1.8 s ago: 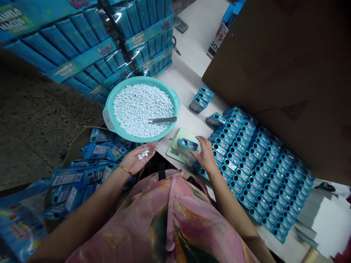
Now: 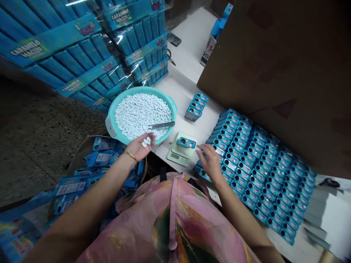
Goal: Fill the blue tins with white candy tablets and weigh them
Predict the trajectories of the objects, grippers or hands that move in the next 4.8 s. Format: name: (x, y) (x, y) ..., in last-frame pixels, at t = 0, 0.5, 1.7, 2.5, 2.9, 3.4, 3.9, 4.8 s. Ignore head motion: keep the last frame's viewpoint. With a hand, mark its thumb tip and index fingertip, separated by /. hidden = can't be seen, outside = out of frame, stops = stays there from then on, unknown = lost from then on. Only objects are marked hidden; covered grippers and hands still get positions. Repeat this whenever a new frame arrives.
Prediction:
handful of white candy tablets: (146, 142) (153, 177) (159, 156) hidden hidden hidden hidden (169, 149)
left hand: (148, 135)/(152, 134) (156, 163)/(161, 164) (160, 151)/(162, 147) (166, 166)/(171, 167) (170, 165)/(172, 168) (170, 164)/(172, 166) (168, 156)/(172, 158) (169, 141)/(175, 140)
right hand: (195, 152)/(193, 146) (157, 175)/(155, 176) (191, 147)/(188, 145) (167, 178)/(165, 177) (167, 178)/(164, 179) (167, 177)/(165, 177) (175, 159)/(170, 157) (181, 155)/(174, 147)

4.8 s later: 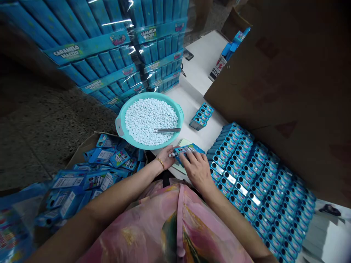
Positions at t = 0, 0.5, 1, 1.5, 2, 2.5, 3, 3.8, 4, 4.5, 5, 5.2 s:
handful of white candy tablets: (172, 154) (167, 155) (156, 161) (154, 160) (162, 159) (163, 159) (168, 156) (170, 157) (170, 157) (160, 156) (149, 150) (148, 149)
left hand: (174, 146)/(179, 146) (168, 148)/(172, 147) (158, 155)/(162, 152) (157, 159)/(160, 150) (164, 159)/(167, 150) (165, 154)/(169, 151) (171, 148)/(174, 148) (174, 149)/(177, 149) (174, 149)/(177, 149) (163, 151)/(165, 148) (150, 145)/(153, 141) (150, 145)/(153, 140)
right hand: (185, 161)/(179, 153) (191, 159)/(192, 150) (199, 157)/(205, 146) (214, 155)/(212, 151) (195, 157)/(192, 151) (188, 158)/(190, 147) (184, 162)/(183, 149) (186, 163)/(183, 152) (188, 162)/(187, 150) (189, 157)/(191, 147) (204, 154)/(211, 144) (200, 155)/(206, 144)

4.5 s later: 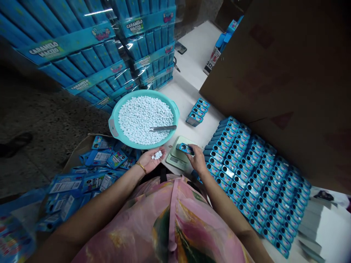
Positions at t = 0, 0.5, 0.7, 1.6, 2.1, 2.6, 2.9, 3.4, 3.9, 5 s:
blue candy tin: (185, 148) (186, 149) (186, 149) (185, 148) (187, 147) (184, 146) (186, 148) (190, 121) stops
blue candy tin: hidden hidden hidden hidden hidden hidden hidden (200, 176) (201, 174) (185, 153)
handful of white candy tablets: (157, 155) (144, 149) (144, 149) (147, 147) (158, 148) (174, 155) (159, 154) (145, 151) (149, 152) (146, 157)
left hand: (160, 150)/(162, 147) (146, 144)/(148, 140) (146, 144)/(148, 140) (147, 145)/(150, 137) (160, 151)/(162, 143) (176, 157)/(179, 149) (162, 154)/(165, 147) (149, 150)/(150, 143) (152, 150)/(154, 143) (147, 152)/(152, 147)
right hand: (186, 154)/(188, 144) (201, 151)/(208, 140) (197, 152)/(202, 141) (185, 154)/(187, 140) (191, 152)/(191, 144) (181, 151)/(176, 148) (189, 148)/(187, 143) (192, 126)/(192, 118) (202, 181)/(203, 177) (202, 158)/(200, 153)

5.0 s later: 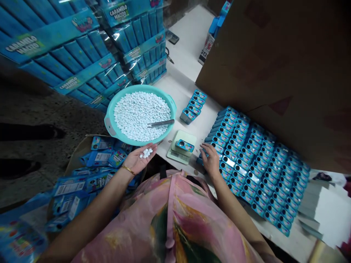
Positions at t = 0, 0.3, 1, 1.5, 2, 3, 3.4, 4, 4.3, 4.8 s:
handful of white candy tablets: (146, 153) (146, 152) (155, 150) (167, 147) (169, 146) (150, 153) (150, 153) (151, 154) (159, 154) (169, 157)
left hand: (146, 148)/(151, 143) (146, 148)/(151, 143) (156, 145)/(160, 142) (169, 139)/(174, 139) (172, 139)/(176, 138) (150, 146)/(154, 143) (151, 147)/(155, 144) (152, 148)/(156, 143) (160, 148)/(165, 144) (173, 151)/(177, 149)
right hand: (202, 150)/(200, 145) (200, 150)/(199, 145) (188, 151)/(190, 142) (177, 156)/(168, 148) (182, 156)/(174, 148) (201, 149)/(206, 139) (211, 148)/(211, 143) (193, 150)/(195, 140) (183, 151)/(181, 144) (178, 158)/(175, 157)

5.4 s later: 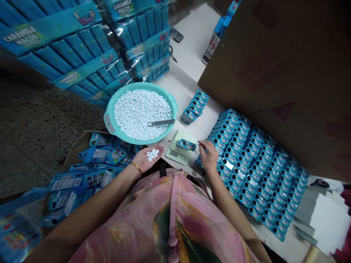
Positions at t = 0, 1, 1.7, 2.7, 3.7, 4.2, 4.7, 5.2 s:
blue candy tin: (186, 145) (185, 145) (184, 121) (187, 121) stops
blue candy tin: hidden hidden hidden (194, 161) (183, 147) (183, 147) (170, 144) (171, 136)
handful of white candy tablets: (153, 154) (144, 155) (144, 154) (151, 158) (144, 158) (149, 157) (155, 148) (162, 138)
left hand: (154, 149)/(160, 145) (145, 149)/(150, 145) (146, 148)/(151, 144) (154, 151)/(158, 148) (144, 151)/(149, 148) (149, 151)/(154, 149) unknown
right hand: (201, 146)/(198, 142) (186, 151)/(188, 140) (184, 124)/(185, 117) (199, 167)/(194, 162) (189, 156)/(195, 145) (186, 151)/(187, 144) (165, 160)/(158, 153) (171, 150)/(161, 144)

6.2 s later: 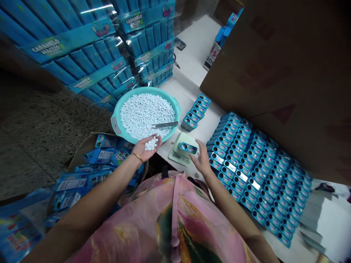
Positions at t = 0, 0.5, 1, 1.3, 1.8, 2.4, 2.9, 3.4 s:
handful of white candy tablets: (151, 144) (159, 147) (166, 150) (171, 151) (158, 155) (159, 156) (169, 155) (170, 153)
right hand: (190, 153)/(193, 143) (156, 169)/(156, 167) (168, 160)/(165, 157) (183, 149)/(179, 146) (197, 145)/(193, 142) (196, 144)/(193, 140) (178, 154)/(172, 148) (185, 150)/(181, 147)

